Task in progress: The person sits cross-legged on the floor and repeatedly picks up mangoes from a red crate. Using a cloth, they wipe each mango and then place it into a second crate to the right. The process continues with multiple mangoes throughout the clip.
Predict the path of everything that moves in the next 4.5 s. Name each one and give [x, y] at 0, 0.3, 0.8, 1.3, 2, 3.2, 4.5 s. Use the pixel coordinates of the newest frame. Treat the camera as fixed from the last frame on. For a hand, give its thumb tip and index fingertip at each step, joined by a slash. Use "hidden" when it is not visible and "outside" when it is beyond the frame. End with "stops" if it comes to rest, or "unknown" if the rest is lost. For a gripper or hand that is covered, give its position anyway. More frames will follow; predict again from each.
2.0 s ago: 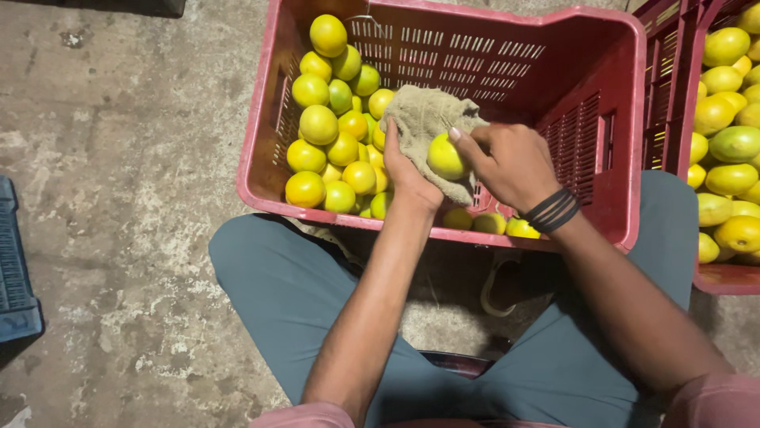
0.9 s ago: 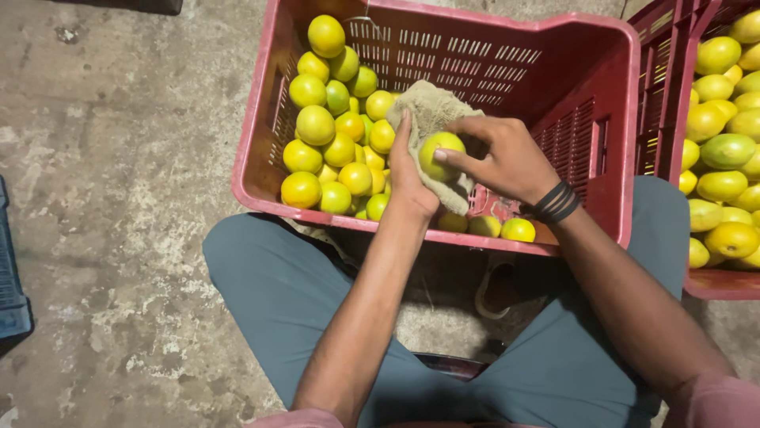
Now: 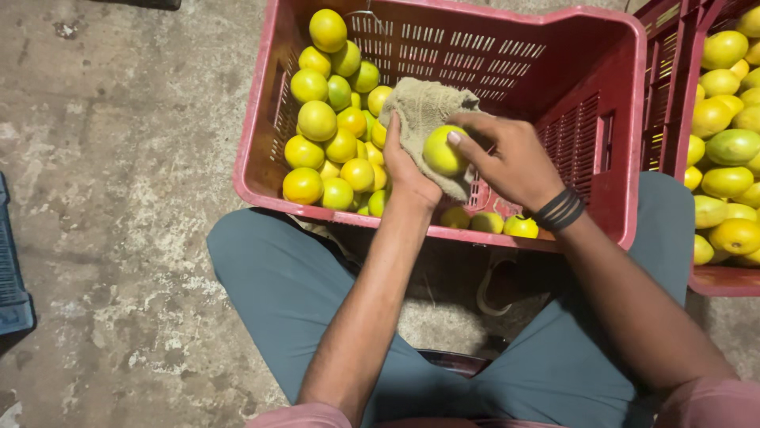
round yellow-green mango: [446, 150] [443, 140] [544, 107] hidden hidden hidden hidden
round yellow mango: [455, 218] [455, 218] [455, 218] [455, 218] [455, 218] [440, 139] [441, 145]
left hand: [393, 113]/[428, 98] [396, 117]/[428, 104] [373, 118]/[400, 91] [364, 126]/[389, 93] [369, 120]/[393, 89] [398, 118]/[429, 101] [396, 119]/[428, 103]
right hand: [453, 143]/[451, 124] [446, 163]/[444, 114] [568, 116]/[552, 96] [555, 88]/[555, 72] [460, 228]/[431, 210] [448, 163]/[443, 116] [442, 156]/[443, 117]

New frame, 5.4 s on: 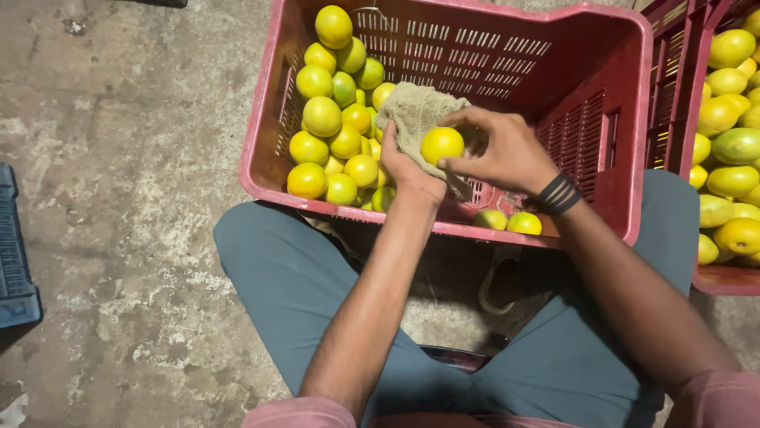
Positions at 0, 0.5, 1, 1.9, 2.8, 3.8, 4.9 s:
beige cloth: [420, 119] [415, 117] [423, 117] [432, 125] [438, 118] [422, 112] [417, 110]
round yellow mango: [442, 146] [439, 134] [446, 139] [455, 152] [448, 156] [447, 134] [447, 122]
left hand: [387, 124]/[416, 104] [388, 120]/[419, 100] [389, 122]/[419, 101] [408, 122]/[438, 110] [401, 122]/[435, 107] [391, 118]/[422, 98] [383, 117]/[417, 91]
right hand: [448, 163]/[446, 126] [444, 158]/[444, 110] [453, 135]/[460, 113] [444, 163]/[441, 130] [451, 130]/[452, 149] [443, 154]/[449, 114] [457, 137]/[451, 102]

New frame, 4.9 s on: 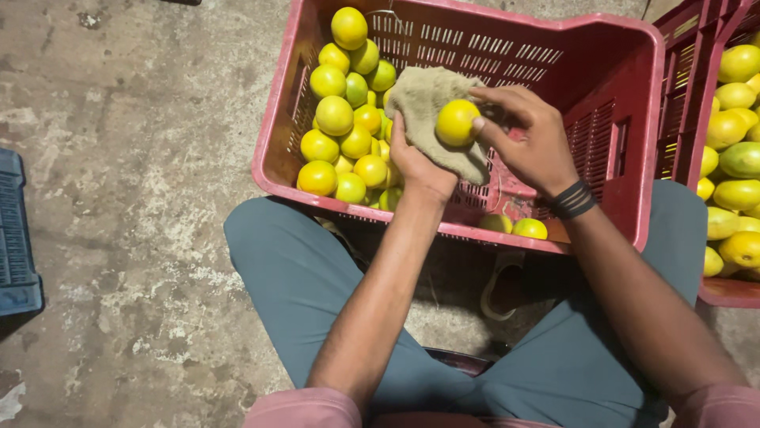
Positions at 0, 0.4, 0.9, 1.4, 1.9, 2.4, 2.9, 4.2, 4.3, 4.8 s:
beige cloth: [430, 109] [441, 106] [432, 104] [426, 113] [430, 107] [450, 112] stops
round yellow mango: [458, 122] [453, 151] [453, 139] [443, 133] [441, 132] [463, 150] [459, 142] [469, 156] stops
left hand: [396, 115]/[430, 90] [400, 116]/[441, 104] [396, 116]/[430, 95] [394, 123]/[425, 100] [390, 117]/[425, 95] [413, 113]/[451, 99] [411, 110]/[448, 100] [411, 110]/[450, 97] [412, 110]/[451, 99] [407, 115]/[441, 97]
right hand: [471, 136]/[466, 101] [459, 148]/[452, 127] [456, 154]/[457, 123] [452, 158]/[447, 112] [457, 137]/[458, 120] [468, 126]/[479, 142] [459, 152]/[465, 126] [459, 150]/[458, 137] [464, 141]/[460, 130] [462, 159]/[458, 133]

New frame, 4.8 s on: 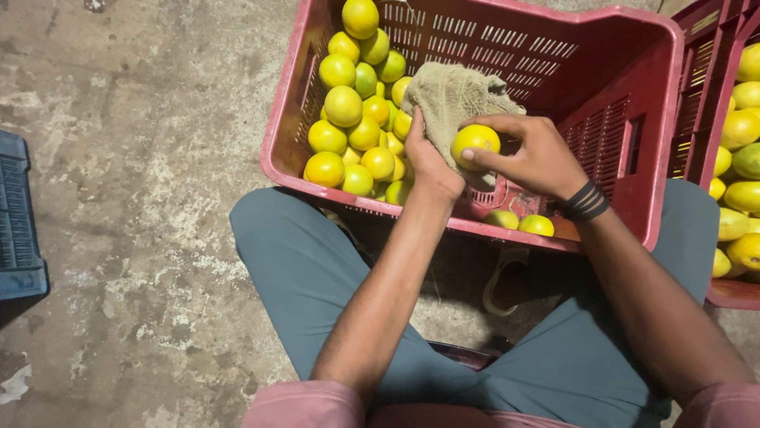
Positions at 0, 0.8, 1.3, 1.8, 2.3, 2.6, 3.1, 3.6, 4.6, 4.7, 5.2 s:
beige cloth: [458, 105] [456, 101] [443, 106] [434, 105] [455, 112] [460, 115] [438, 95] [447, 90] [455, 94] stops
round yellow mango: [476, 146] [467, 137] [470, 128] [462, 119] [535, 127] hidden hidden hidden hidden hidden hidden
round yellow mango: [378, 163] [378, 163] [378, 163] [378, 163] [378, 163] [378, 163] [378, 163] [372, 162] [491, 124] [492, 125] [495, 114]
left hand: [416, 108]/[450, 90] [421, 99]/[462, 89] [417, 104]/[450, 92] [412, 103]/[445, 83] [412, 100]/[441, 77] [410, 106]/[437, 83] [392, 101]/[418, 73] [395, 94]/[422, 67] [417, 95]/[457, 75] [420, 97]/[457, 79] [425, 95]/[460, 79]
right hand: [472, 153]/[468, 126] [482, 129]/[473, 117] [471, 132]/[478, 108] [471, 133]/[479, 94] [577, 94]/[533, 121] outside/[750, 102] [490, 158]/[485, 142] [412, 134]/[399, 125] [486, 152]/[477, 100] [481, 156]/[471, 106] [481, 133]/[491, 93]

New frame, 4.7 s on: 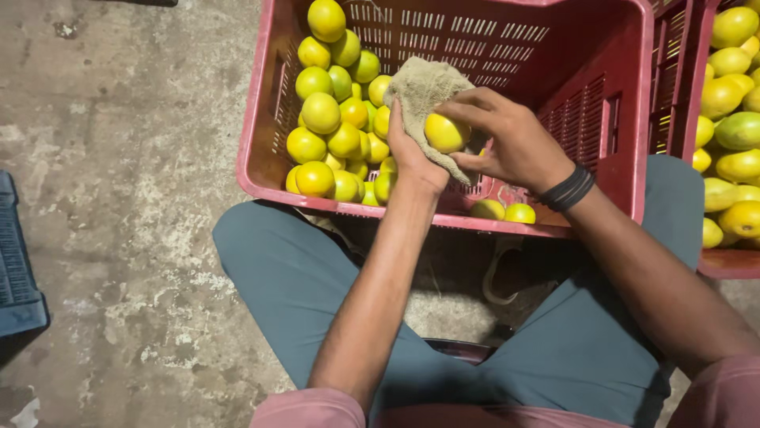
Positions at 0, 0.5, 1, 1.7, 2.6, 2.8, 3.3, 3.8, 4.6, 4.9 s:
round yellow mango: [446, 131] [449, 120] [451, 111] [449, 114] [453, 143] [453, 140] [447, 142] [434, 123] [447, 132] [436, 118]
left hand: [394, 102]/[429, 82] [398, 99]/[432, 81] [400, 102]/[435, 84] [395, 103]/[434, 82] [394, 102]/[430, 86] [392, 104]/[431, 84] [397, 101]/[436, 87] [397, 105]/[441, 93] [398, 103]/[436, 85] [398, 106]/[437, 88]
right hand: [455, 157]/[440, 109] [453, 135]/[460, 95] [466, 123]/[464, 91] [459, 129]/[461, 89] [456, 129]/[449, 122] [465, 118]/[457, 104] [460, 129]/[455, 124] [449, 140]/[449, 101] [461, 121]/[457, 108] [449, 141]/[449, 95]

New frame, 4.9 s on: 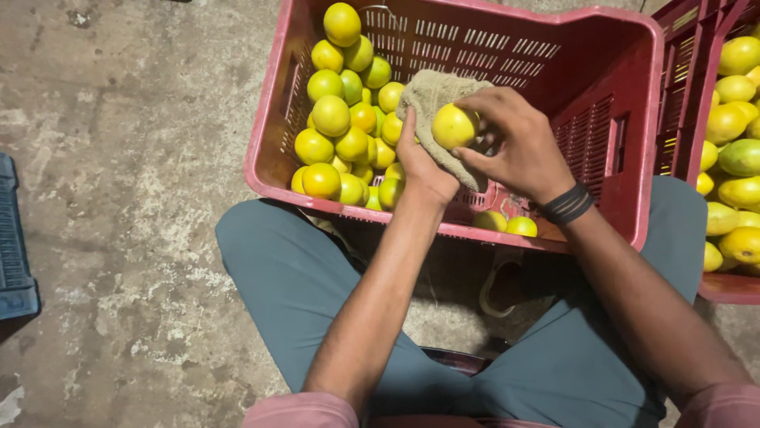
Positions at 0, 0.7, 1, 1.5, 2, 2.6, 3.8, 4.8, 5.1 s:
beige cloth: [437, 107] [442, 113] [449, 112] [448, 108] [438, 110] [434, 113] [456, 123] [448, 120] [444, 119]
round yellow mango: [454, 126] [468, 139] [468, 160] [464, 148] [467, 130] [452, 126] [487, 130] [475, 137] [467, 150]
left hand: [409, 110]/[449, 93] [408, 114]/[442, 93] [405, 109]/[441, 89] [405, 110]/[438, 91] [399, 113]/[435, 89] [401, 116]/[440, 93] [425, 109]/[461, 93] [419, 113]/[455, 99] [416, 116]/[451, 100]
right hand: [461, 148]/[463, 102] [466, 157]/[471, 113] [470, 143]/[470, 141] [461, 152]/[468, 133] [471, 138]/[478, 107] [481, 149]/[472, 99] [468, 155]/[484, 99] [478, 141]/[479, 111] [467, 163]/[467, 121]

